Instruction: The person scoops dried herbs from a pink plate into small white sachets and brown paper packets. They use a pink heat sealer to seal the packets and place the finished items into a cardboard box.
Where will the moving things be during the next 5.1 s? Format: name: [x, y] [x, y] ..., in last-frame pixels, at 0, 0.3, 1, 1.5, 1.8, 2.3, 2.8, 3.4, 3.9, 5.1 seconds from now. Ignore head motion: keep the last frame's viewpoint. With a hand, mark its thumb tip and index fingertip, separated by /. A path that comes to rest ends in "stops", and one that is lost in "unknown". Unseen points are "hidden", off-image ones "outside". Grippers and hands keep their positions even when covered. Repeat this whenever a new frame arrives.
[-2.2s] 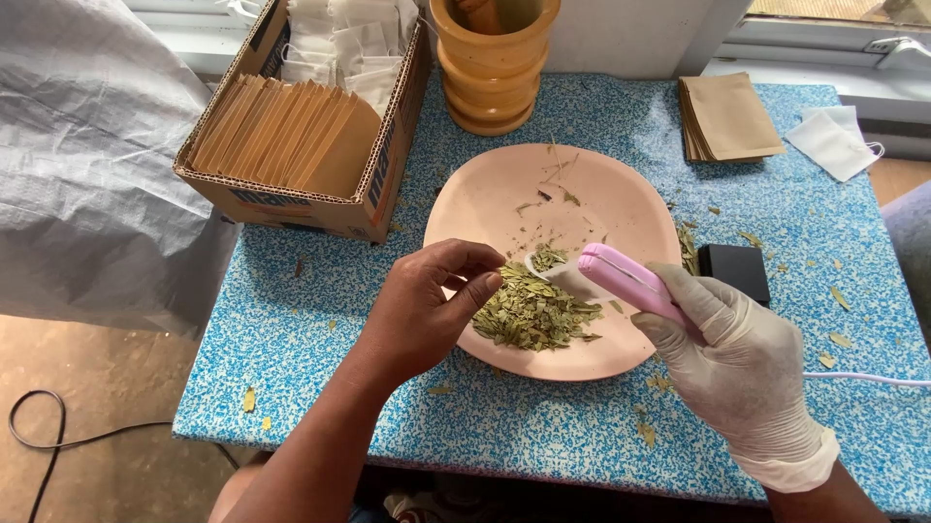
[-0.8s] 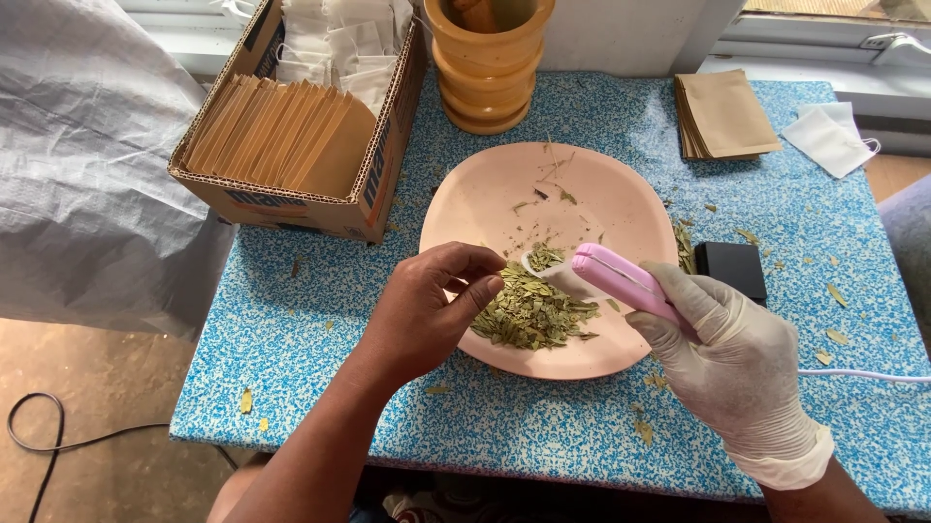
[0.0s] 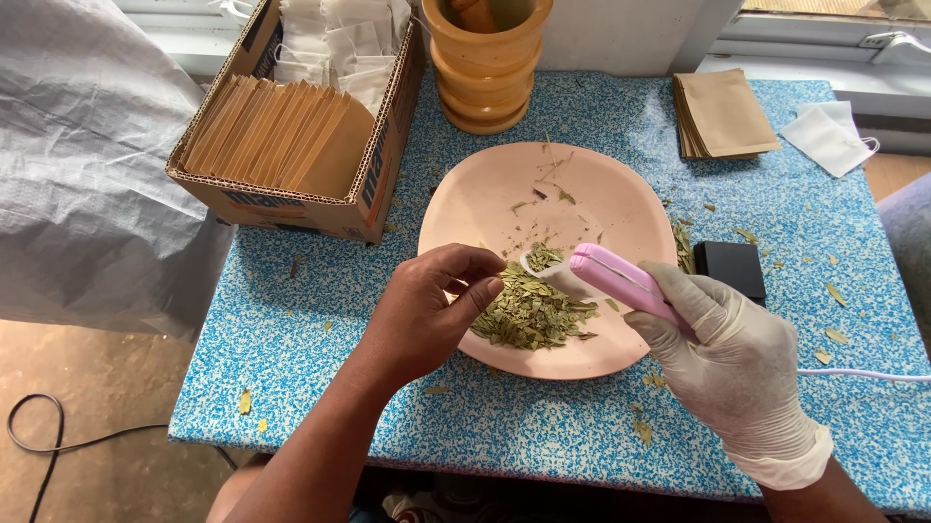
pink heat sealer: [643, 292] [642, 292] [639, 296] [627, 307] stops
white herb-filled sachet: [572, 283] [571, 283] [566, 287] [552, 299] stops
left hand: [499, 283]/[503, 268] [498, 284]/[504, 269] [510, 292]/[516, 270] [542, 316]/[543, 279] [539, 311]/[547, 289] [543, 313]/[548, 292] stops
right hand: [636, 316]/[653, 264] [634, 316]/[652, 265] [632, 320]/[649, 268] [622, 329]/[635, 279] [618, 331]/[634, 280] [618, 329]/[631, 278] stops

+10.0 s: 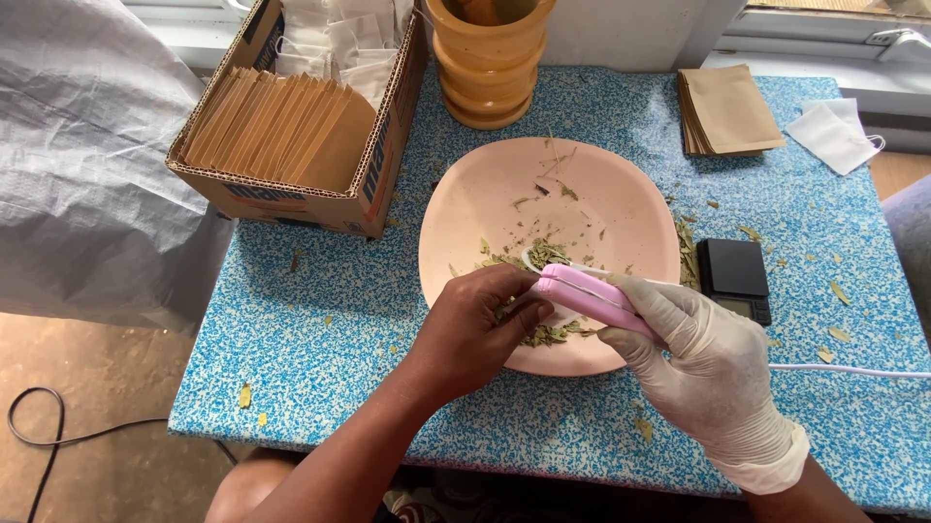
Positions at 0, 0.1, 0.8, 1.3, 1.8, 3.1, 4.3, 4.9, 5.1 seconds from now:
pink heat sealer: [617, 307] [617, 306] [616, 306] [616, 307] [617, 306] [649, 290] [839, 223] [852, 240] [852, 240]
white herb-filled sachet: [559, 312] [559, 312] [561, 313] [561, 314] [561, 314] [559, 295] [503, 263] [486, 216] [488, 184]
left hand: [547, 306]/[555, 294] [547, 306]/[555, 294] [549, 308]/[554, 299] [548, 307]/[555, 297] [549, 307]/[554, 297] [544, 303]/[544, 301] [509, 273]/[513, 263] [482, 218]/[469, 240] [485, 193]/[476, 191]
right hand: [610, 329]/[621, 278] [609, 328]/[619, 280] [608, 330]/[621, 278] [608, 330]/[621, 278] [610, 330]/[622, 279] [633, 315]/[667, 244] [804, 208]/[889, 191] [800, 166]/[842, 137] [788, 136]/[808, 121]

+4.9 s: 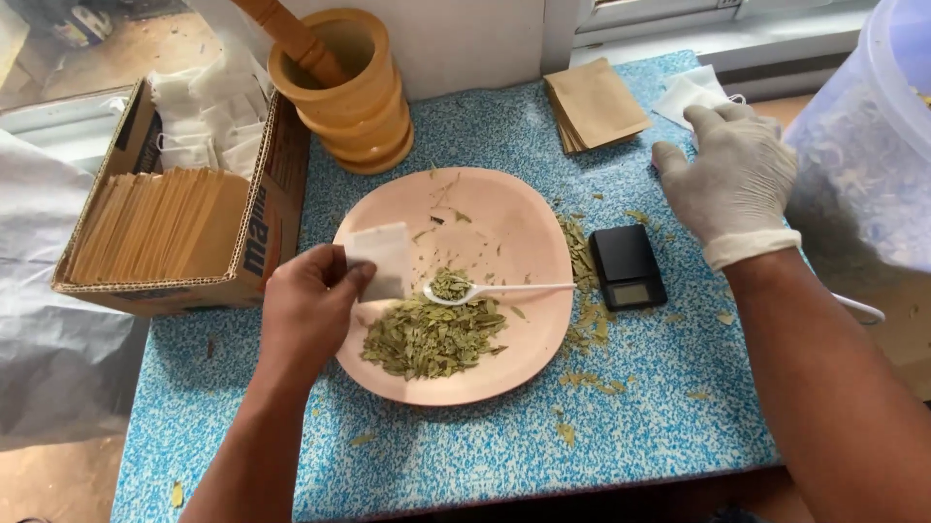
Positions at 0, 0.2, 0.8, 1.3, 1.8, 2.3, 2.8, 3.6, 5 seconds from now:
white herb-filled sachet: [377, 261] [381, 227] [390, 225] [386, 225] [348, 243] stops
brown paper packet: [599, 103] [599, 103] [599, 97] [592, 62] [408, 276] [394, 311] [425, 311] [425, 315] [453, 324]
left hand: [369, 266]/[360, 290] [374, 239]/[367, 239] [379, 227]/[356, 210] [392, 212]/[383, 194] [359, 271]/[345, 222] [343, 313]/[304, 256] [379, 324]/[334, 263] [360, 323]/[361, 285] [428, 364]/[379, 302]
right hand: [657, 147]/[689, 112] [650, 118]/[666, 99] [616, 119]/[643, 103] [621, 81]/[631, 44] [437, 274]/[428, 196] [439, 322]/[450, 244] [471, 331]/[476, 257] [479, 331]/[480, 265] [452, 347]/[456, 302]

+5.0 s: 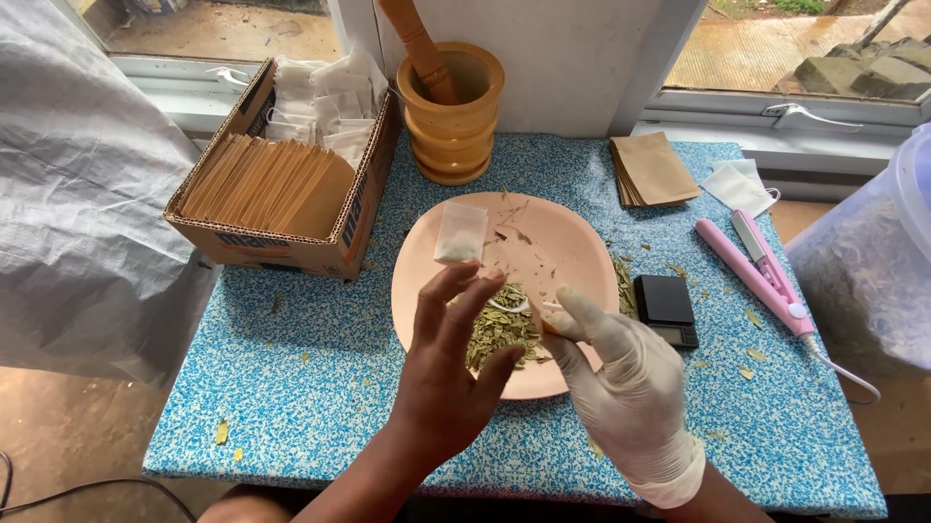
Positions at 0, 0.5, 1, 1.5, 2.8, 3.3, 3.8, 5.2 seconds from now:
brown paper packet: [548, 315] [526, 282] [545, 281] [532, 283] [512, 325] [509, 340] [501, 345] [517, 329]
left hand: [519, 345]/[498, 282] [529, 350]/[520, 304] [518, 349]/[516, 303] [512, 353]/[511, 315] [501, 326]/[508, 308] [511, 343]/[514, 325] [490, 339]/[506, 327] [461, 313]/[485, 281]
right hand: [542, 336]/[568, 293] [546, 333]/[540, 307] [525, 353]/[546, 293] [556, 334]/[530, 320] [523, 350]/[529, 336] [520, 353]/[529, 341] [519, 358]/[529, 344] [534, 347]/[532, 323]

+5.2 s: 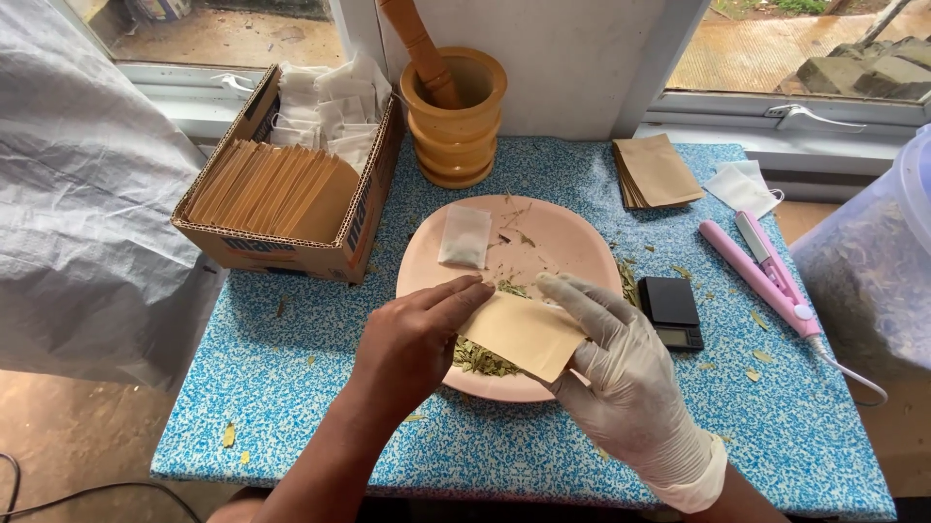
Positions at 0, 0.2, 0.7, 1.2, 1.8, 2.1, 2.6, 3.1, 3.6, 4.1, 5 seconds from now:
brown paper packet: [521, 333] [523, 332] [512, 327] [516, 326] [503, 366] [502, 357] [492, 350] [497, 370] [507, 379] [512, 360] [511, 345]
left hand: [465, 317]/[488, 285] [465, 323]/[496, 289] [469, 313]/[471, 302] [415, 281]/[428, 270] [478, 393]/[516, 301] [488, 390]/[507, 301] [489, 386]/[502, 301] [493, 401]/[518, 325] [496, 400]/[530, 333] [453, 361]/[495, 306] [447, 327]/[468, 306]
right hand: [538, 351]/[536, 327] [540, 348]/[536, 320] [537, 352]/[539, 301] [555, 344]/[564, 276] [514, 374]/[522, 314] [521, 369]/[538, 365] [526, 376]/[526, 353] [518, 417]/[505, 381] [511, 417]/[494, 365] [523, 393]/[511, 348] [531, 392]/[514, 344]

